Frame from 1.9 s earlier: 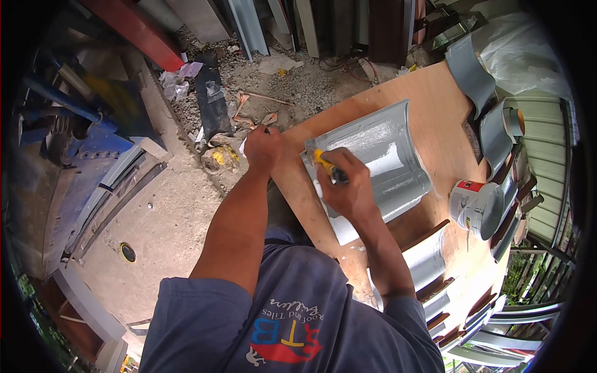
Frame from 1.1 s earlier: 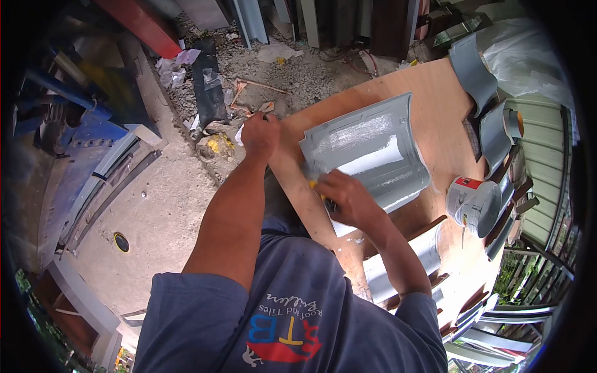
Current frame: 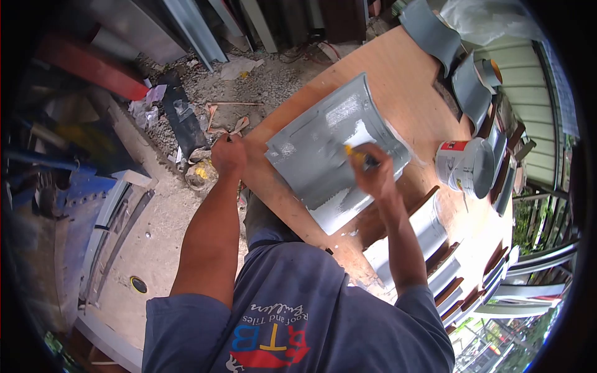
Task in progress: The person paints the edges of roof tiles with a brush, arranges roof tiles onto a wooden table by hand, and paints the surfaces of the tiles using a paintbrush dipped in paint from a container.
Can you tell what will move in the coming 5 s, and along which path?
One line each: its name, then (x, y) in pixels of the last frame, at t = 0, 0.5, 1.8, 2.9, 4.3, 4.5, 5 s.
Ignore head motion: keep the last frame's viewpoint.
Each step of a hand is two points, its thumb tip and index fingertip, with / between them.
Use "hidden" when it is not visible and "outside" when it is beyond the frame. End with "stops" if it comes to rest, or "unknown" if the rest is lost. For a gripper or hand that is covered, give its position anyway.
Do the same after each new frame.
paintbrush with yellow and black handle: (354, 153) (305, 197) (395, 126) (399, 118) (499, 184) (494, 183) (490, 197)
right hand: (353, 154)/(356, 151) (311, 209)/(308, 197) (391, 131)/(395, 125) (397, 122)/(401, 116) (506, 184)/(504, 186) (499, 182)/(497, 184) (493, 199)/(494, 196)

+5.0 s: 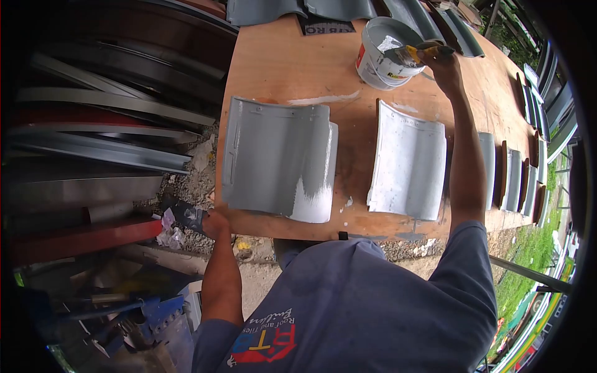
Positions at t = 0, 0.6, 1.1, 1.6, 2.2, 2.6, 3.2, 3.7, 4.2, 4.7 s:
paintbrush with yellow and black handle: (415, 55) (416, 128) (336, 229) (337, 206) (350, 226) (358, 192) (366, 207) (348, 225) (360, 232) (296, 222)
right hand: (419, 53)/(419, 49) (425, 135)/(425, 127) (344, 241)/(341, 231) (346, 220)/(341, 209) (353, 235)/(355, 228) (359, 198)/(363, 190) (366, 211)/(370, 207) (349, 226)/(353, 226) (359, 236)/(365, 234) (294, 229)/(300, 224)

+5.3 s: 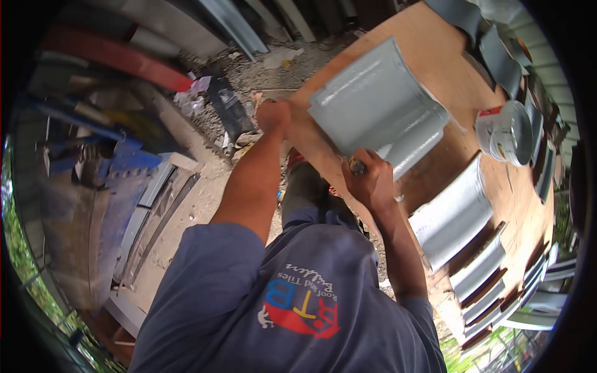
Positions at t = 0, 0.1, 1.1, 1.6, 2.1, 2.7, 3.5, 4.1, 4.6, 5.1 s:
paintbrush with yellow and black handle: (355, 165) (354, 164) (379, 180) (378, 156) (433, 109) (443, 139) (339, 190) (307, 161) (261, 124) (266, 102)
left hand: (277, 99)/(273, 105) (276, 97)/(273, 103) (279, 99)/(275, 105) (278, 98)/(276, 104) (277, 98)/(274, 104) (279, 98)/(275, 103) (277, 96)/(281, 104) (282, 99)/(282, 114) stops
right hand: (349, 162)/(358, 163) (346, 158)/(355, 160) (370, 178)/(380, 181) (385, 158)/(383, 152) (426, 112)/(433, 108) (445, 141)/(448, 139) (342, 192)/(349, 193) (305, 177)/(301, 171) (263, 135)/(259, 134) (270, 119)/(262, 108)

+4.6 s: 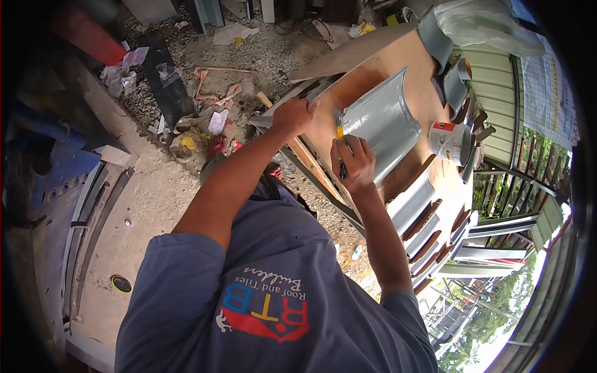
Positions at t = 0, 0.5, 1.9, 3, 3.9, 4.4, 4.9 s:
paintbrush with yellow and black handle: (340, 138) (347, 117) (352, 101) (362, 187) (370, 200) (363, 213) (370, 209)
right hand: (338, 149)/(341, 149) (345, 134)/(345, 123) (347, 108)/(355, 105) (354, 202)/(358, 193) (368, 204)/(371, 201) (363, 218)/(362, 215) (372, 215)/(367, 212)

